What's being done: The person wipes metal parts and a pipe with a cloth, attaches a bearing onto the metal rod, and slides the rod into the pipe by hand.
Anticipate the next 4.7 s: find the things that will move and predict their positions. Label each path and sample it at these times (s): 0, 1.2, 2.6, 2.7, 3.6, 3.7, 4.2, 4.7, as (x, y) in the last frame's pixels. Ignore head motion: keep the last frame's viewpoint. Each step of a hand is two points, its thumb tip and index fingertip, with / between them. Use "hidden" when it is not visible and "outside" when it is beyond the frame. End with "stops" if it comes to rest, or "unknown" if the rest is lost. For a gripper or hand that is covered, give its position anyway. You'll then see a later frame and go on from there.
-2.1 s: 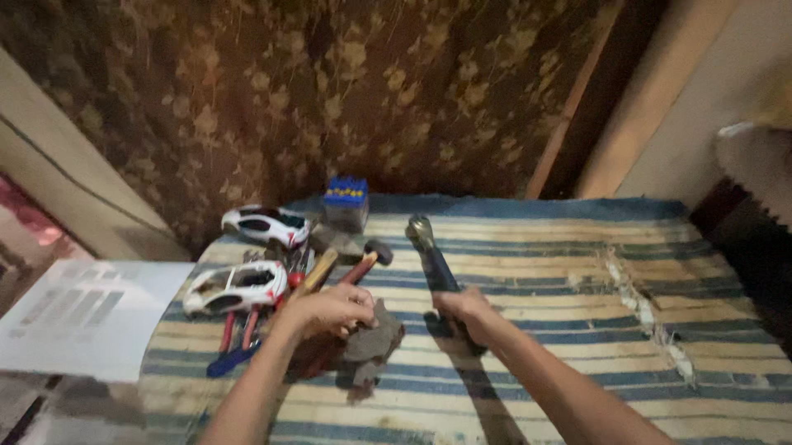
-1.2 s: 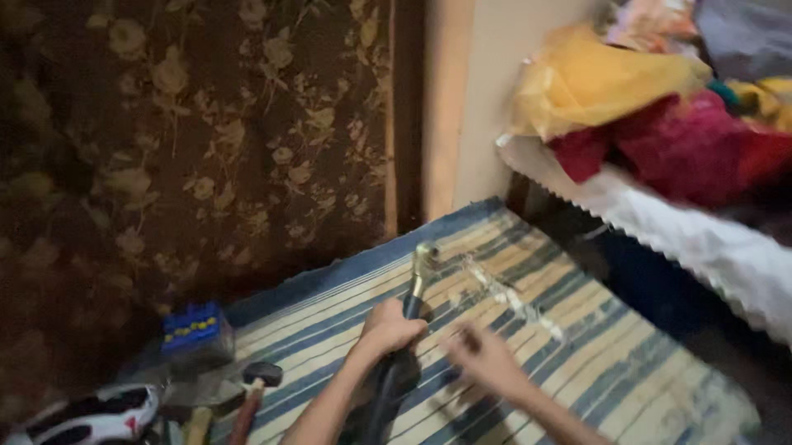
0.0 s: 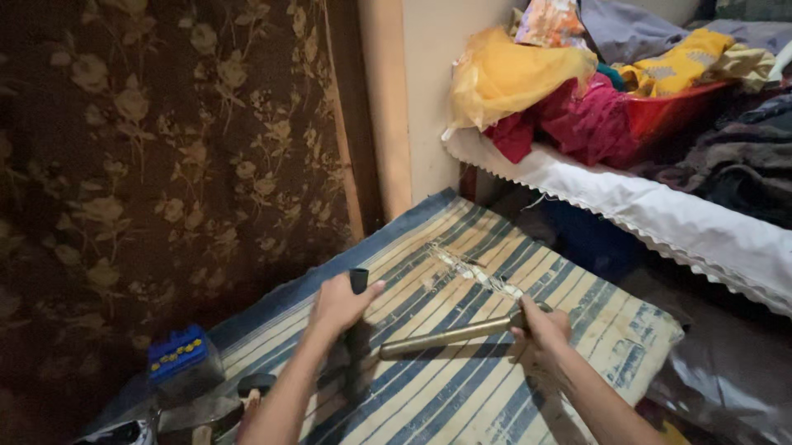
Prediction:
black pipe: (358, 324) (361, 320) (410, 281) (419, 293) (383, 314) (381, 311) (381, 322) (381, 313)
brass-colored rod with bearing end: (468, 333) (459, 348) stops
gray cloth rag: (527, 319) (402, 299) (416, 265) (430, 267) (397, 264) (359, 297) (412, 320) (430, 270)
left hand: (380, 290)/(357, 295) (381, 301)/(365, 277) (408, 290)/(400, 289) (419, 311)/(411, 289) (382, 341)/(376, 324) (394, 334)/(386, 328) (362, 347)/(368, 327) (398, 333)/(388, 326)
right hand: (522, 297)/(521, 319) (415, 254)/(403, 251) (405, 274)/(416, 248) (416, 259)/(415, 258) (427, 230)/(402, 233) (381, 274)/(371, 263) (410, 339)/(384, 304) (393, 298)/(391, 288)

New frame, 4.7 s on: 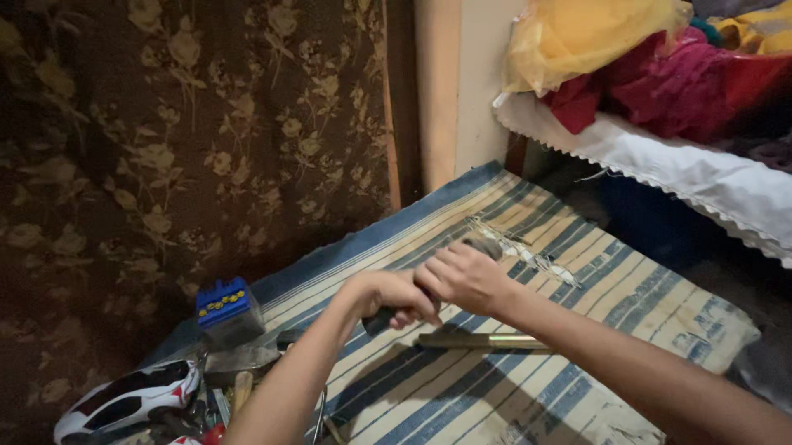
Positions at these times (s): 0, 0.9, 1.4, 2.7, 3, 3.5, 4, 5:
black pipe: (418, 297) (455, 266) (456, 284) (463, 271) (474, 262) (436, 259) (461, 282) (407, 315)
brass-colored rod with bearing end: (514, 342) (514, 342) (514, 342) (514, 342) (514, 342) (514, 342) (514, 342) (533, 339)
gray cloth rag: (478, 252) (492, 242) (499, 333) (480, 227) (501, 219) (484, 245) (499, 224) (586, 275)
left hand: (437, 320)/(426, 312) (444, 286)/(438, 269) (440, 267)/(450, 244) (472, 288)/(455, 306) (445, 308)/(435, 306) (384, 272)/(384, 256) (446, 344)/(404, 343) (485, 359)/(467, 331)
right hand: (435, 282)/(433, 269) (477, 261)/(477, 254) (455, 305)/(460, 292) (508, 167)/(503, 192) (518, 162)/(517, 184) (506, 191)/(507, 220) (507, 174)/(486, 190) (603, 279)/(600, 262)

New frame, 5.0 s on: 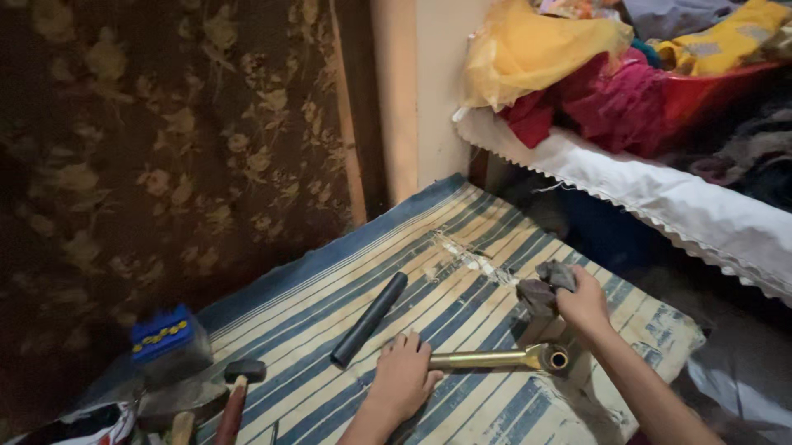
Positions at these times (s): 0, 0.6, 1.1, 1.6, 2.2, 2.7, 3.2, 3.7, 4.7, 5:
brass-colored rod with bearing end: (485, 360) (465, 366) (430, 311) (391, 311) (390, 335) (377, 335) (389, 334) (396, 328) (383, 333) (387, 329)
gray cloth rag: (546, 287) (510, 346) (440, 327) (444, 294) (393, 243) (374, 270) (392, 286) (397, 274) (366, 326) (374, 325)
left hand: (445, 378)/(427, 349) (441, 381)/(415, 395) (434, 253)/(426, 242) (415, 282)/(408, 266) (407, 308)/(410, 288) (392, 316)/(401, 307) (404, 325)/(407, 293) (421, 312)/(420, 304) (410, 334)/(402, 302) (417, 341)/(411, 311)
right hand: (562, 291)/(559, 274) (491, 373)/(504, 320) (413, 321)/(421, 310) (441, 288)/(434, 258) (366, 255)/(381, 249) (391, 223)/(361, 251) (363, 269)/(384, 261) (367, 241)/(388, 255) (331, 317)/(354, 307) (350, 317)/(370, 310)

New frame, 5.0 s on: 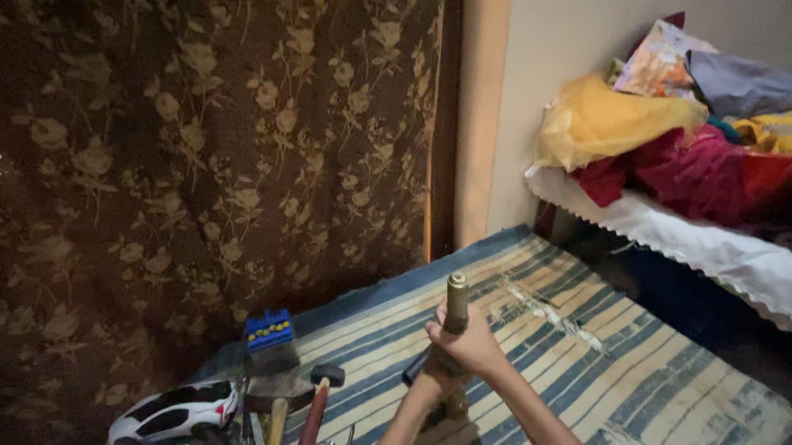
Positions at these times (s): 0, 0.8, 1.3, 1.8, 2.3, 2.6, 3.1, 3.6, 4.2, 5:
brass-colored rod with bearing end: (455, 346) (461, 333) (466, 317) (511, 330) (500, 371) (505, 377) (502, 371) (496, 366) (485, 356) (494, 345)
gray cloth rag: (449, 339) (456, 302) (456, 265) (572, 207) (549, 351) (520, 356) (501, 379) (468, 393) (491, 359) (473, 354)
left hand: (477, 365)/(475, 336) (478, 352)/(471, 355) (487, 343)/(477, 348) (510, 353)/(494, 355) (494, 345)/(488, 327) (481, 442)/(460, 394) (469, 434)/(459, 391) (454, 416)/(447, 391) (444, 380)/(441, 373) (445, 359)/(446, 356)
right hand: (429, 329)/(447, 325) (434, 271)/(452, 277) (435, 232)/(449, 240) (561, 179)/(573, 186) (549, 341)/(548, 337) (530, 361)/(518, 341) (498, 377)/(489, 368) (484, 405)/(459, 382) (492, 369)/(478, 349) (473, 371)/(461, 349)

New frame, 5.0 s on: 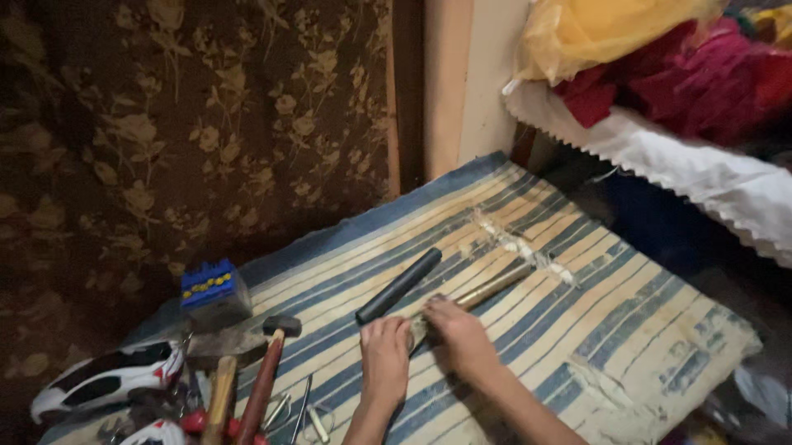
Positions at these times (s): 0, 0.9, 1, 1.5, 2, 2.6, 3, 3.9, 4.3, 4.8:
brass-colored rod with bearing end: (460, 304) (455, 301) (451, 298) (452, 298) (443, 292) (445, 289) (445, 286) (440, 290) stops
gray cloth rag: (437, 314) (462, 300) (442, 306) (440, 309) (426, 301) (408, 312) (433, 301) (449, 291) (401, 329) (408, 331)
left hand: (405, 323)/(406, 319) (412, 352)/(394, 318) (411, 344)/(390, 313) (411, 330)/(384, 306) (380, 311)/(384, 315) (400, 334)/(385, 305) (401, 321)/(388, 308) (394, 310)/(384, 313) (396, 341)/(387, 308) (400, 348)/(385, 317)
right hand: (437, 333)/(424, 310) (458, 313)/(447, 286) (445, 327)/(434, 298) (437, 320)/(429, 302) (428, 317)/(416, 300) (421, 321)/(407, 299) (427, 309)/(421, 292) (448, 296)/(433, 275) (409, 348)/(392, 305) (414, 357)/(404, 312)

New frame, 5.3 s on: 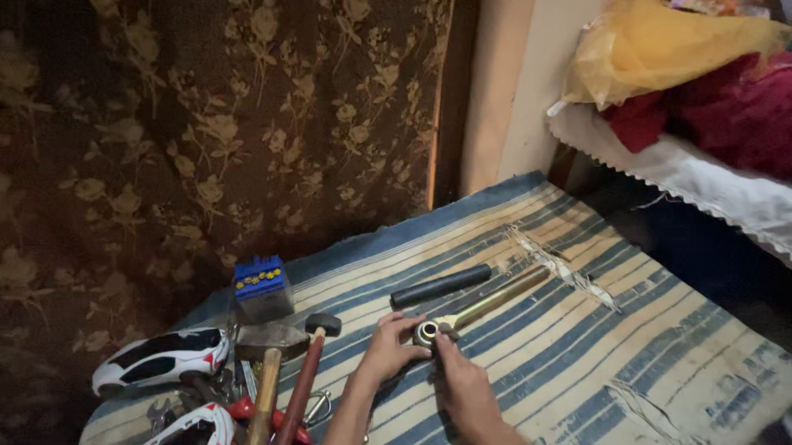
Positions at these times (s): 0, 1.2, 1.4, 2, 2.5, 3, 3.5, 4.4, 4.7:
gray cloth rag: (445, 339) (419, 338) (416, 347) (453, 338) (406, 338) (426, 338) (512, 311) (446, 330) (433, 322)
left hand: (426, 356)/(421, 319) (419, 361)/(403, 325) (416, 349)/(412, 320) (422, 350)/(414, 316) (409, 329)/(418, 318) (419, 344)/(412, 319) (439, 343)/(422, 328) (437, 355)/(421, 313) (439, 358)/(420, 325)
right hand: (446, 375)/(440, 332) (437, 367)/(418, 352) (433, 382)/(416, 367) (465, 354)/(452, 324) (412, 365)/(401, 339) (444, 366)/(431, 352) (522, 327)/(518, 306) (452, 361)/(441, 307) (438, 332)/(421, 286)

